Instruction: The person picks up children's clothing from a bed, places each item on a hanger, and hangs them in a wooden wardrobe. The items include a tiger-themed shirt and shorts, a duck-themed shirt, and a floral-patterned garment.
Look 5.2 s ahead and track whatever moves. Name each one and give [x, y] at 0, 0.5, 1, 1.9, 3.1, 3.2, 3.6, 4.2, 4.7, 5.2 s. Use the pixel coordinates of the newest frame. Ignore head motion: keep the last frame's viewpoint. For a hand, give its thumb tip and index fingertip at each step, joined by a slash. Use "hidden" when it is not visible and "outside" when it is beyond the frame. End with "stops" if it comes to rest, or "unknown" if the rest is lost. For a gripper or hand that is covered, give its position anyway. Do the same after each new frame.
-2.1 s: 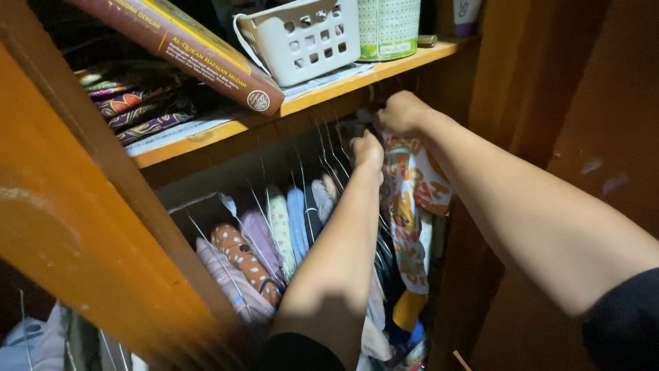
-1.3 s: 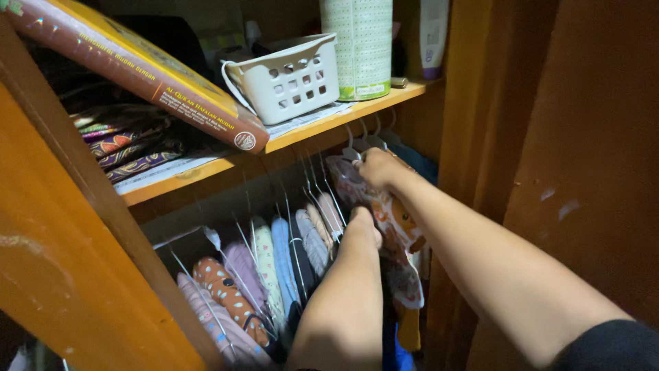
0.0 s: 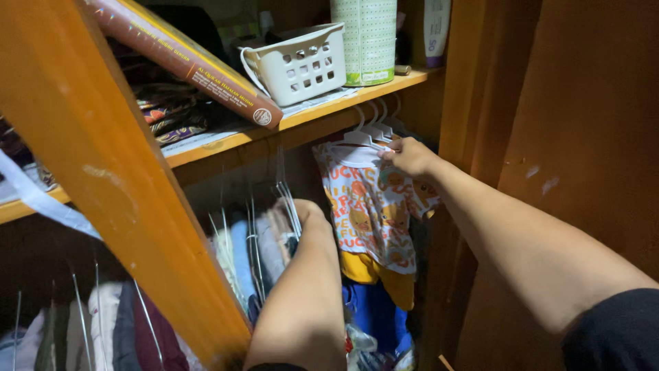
duck-print shirt and yellow shorts on a hanger: [369, 206] [377, 187] [386, 172] [490, 209] hidden hidden hidden hidden hidden hidden
bunch of assorted clothes on wire hangers: [266, 247] [304, 227] [304, 237] [304, 237] hidden hidden hidden hidden hidden hidden
white plastic hanger: hidden hidden hidden hidden [632, 256] [632, 256] [632, 256] [632, 256] [632, 256] [610, 254]
left hand: [293, 197]/[295, 215] [371, 185]/[375, 192] [352, 164]/[335, 174] [624, 343]/[600, 298] outside outside outside outside/[634, 256] [625, 266]/[589, 242] [591, 269]/[558, 251]
right hand: [379, 154]/[388, 161] [380, 197]/[377, 198] [418, 213]/[426, 213] outside outside outside outside outside outside [648, 293]/outside

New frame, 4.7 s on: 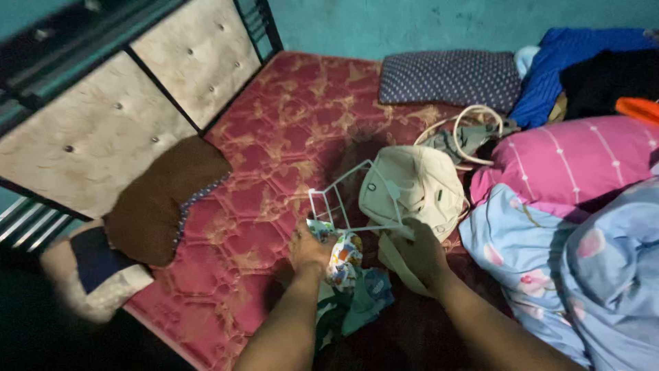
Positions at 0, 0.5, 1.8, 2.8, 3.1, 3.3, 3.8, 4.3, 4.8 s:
white plastic hanger: [360, 198] [355, 192] [489, 254] [417, 250] [453, 269] [484, 307] [526, 332] outside outside
cream shirt with brown print: hidden hidden [329, 264] [359, 285] [374, 308] [344, 336] outside outside outside
left hand: [340, 235]/[301, 215] [338, 224]/[304, 214] [319, 255]/[314, 251] [309, 229]/[322, 238] [280, 268]/[292, 275] [228, 276]/[242, 286] outside/[209, 367] unknown
right hand: [396, 239]/[407, 223] [394, 225]/[409, 210] [520, 273]/[500, 267] [422, 307]/[409, 272] [467, 339]/[464, 331] outside/[482, 364] outside outside outside

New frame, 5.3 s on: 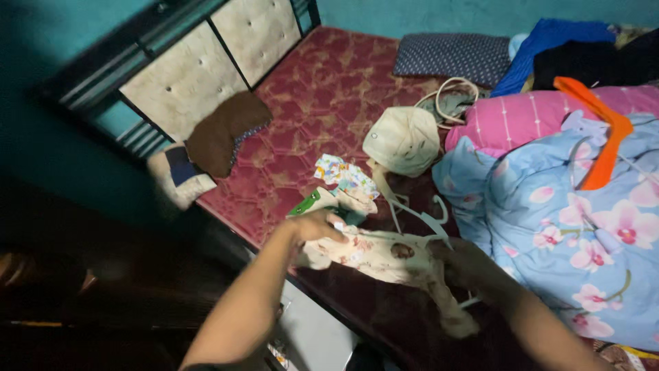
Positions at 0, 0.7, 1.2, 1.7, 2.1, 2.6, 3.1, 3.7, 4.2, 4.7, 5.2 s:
white plastic hanger: [430, 232] [419, 166] [412, 159] [410, 162] [408, 148] [385, 164] [409, 99] [416, 100] [397, 127] [404, 191] [426, 202]
cream shirt with brown print: [381, 258] [360, 250] stops
white garment with colorful animal print: [345, 173] [345, 173] [345, 173] [350, 170] [352, 157] [339, 152] [340, 153] [346, 165] [405, 202] [432, 249] [398, 246]
left hand: [344, 244]/[343, 227] [345, 201]/[335, 190] [359, 180]/[354, 162] [348, 173]/[349, 165] [327, 156]/[339, 150] [315, 135]/[332, 129] [286, 143]/[308, 148] [286, 162]/[318, 161] [386, 204]/[394, 190] [409, 216]/[419, 214] [359, 208]/[353, 196]
right hand: [436, 248]/[427, 255] [418, 174]/[412, 171] [411, 169]/[408, 168] [407, 173]/[402, 174] [406, 158]/[402, 155] [375, 158]/[372, 164] [405, 115]/[405, 121] [412, 124]/[408, 115] [400, 149]/[395, 150] [408, 217]/[409, 203] [423, 226]/[427, 220]

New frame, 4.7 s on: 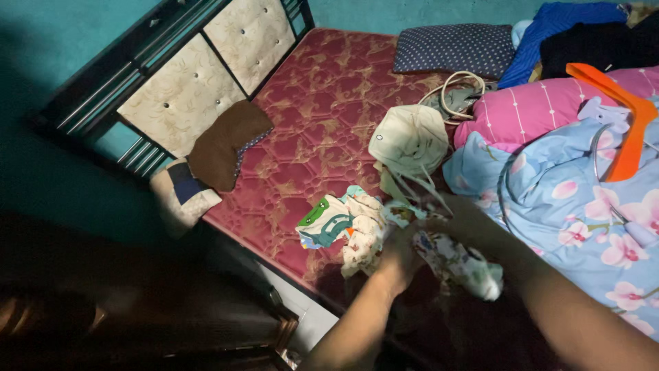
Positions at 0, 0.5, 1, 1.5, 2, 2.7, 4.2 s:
white plastic hanger: [417, 196] [437, 203] [428, 203] [451, 175] [421, 137] [445, 148] [546, 115]
white garment with colorful animal print: [448, 253] [409, 248] stops
cream shorts with brown print: [364, 209] [364, 209] [371, 207] [368, 179] [397, 166] [401, 171] [526, 296]
left hand: [424, 222]/[434, 218] [366, 212]/[359, 200] [377, 203]/[374, 197] [362, 159]/[363, 165] [373, 134]/[387, 133] [389, 151]/[402, 143] [524, 298]/[496, 269]
right hand: [424, 224]/[423, 208] [437, 229]/[440, 222] [420, 214]/[422, 212] [449, 179]/[449, 188] [401, 162]/[403, 146] [440, 174]/[421, 171] [550, 179]/[546, 183]

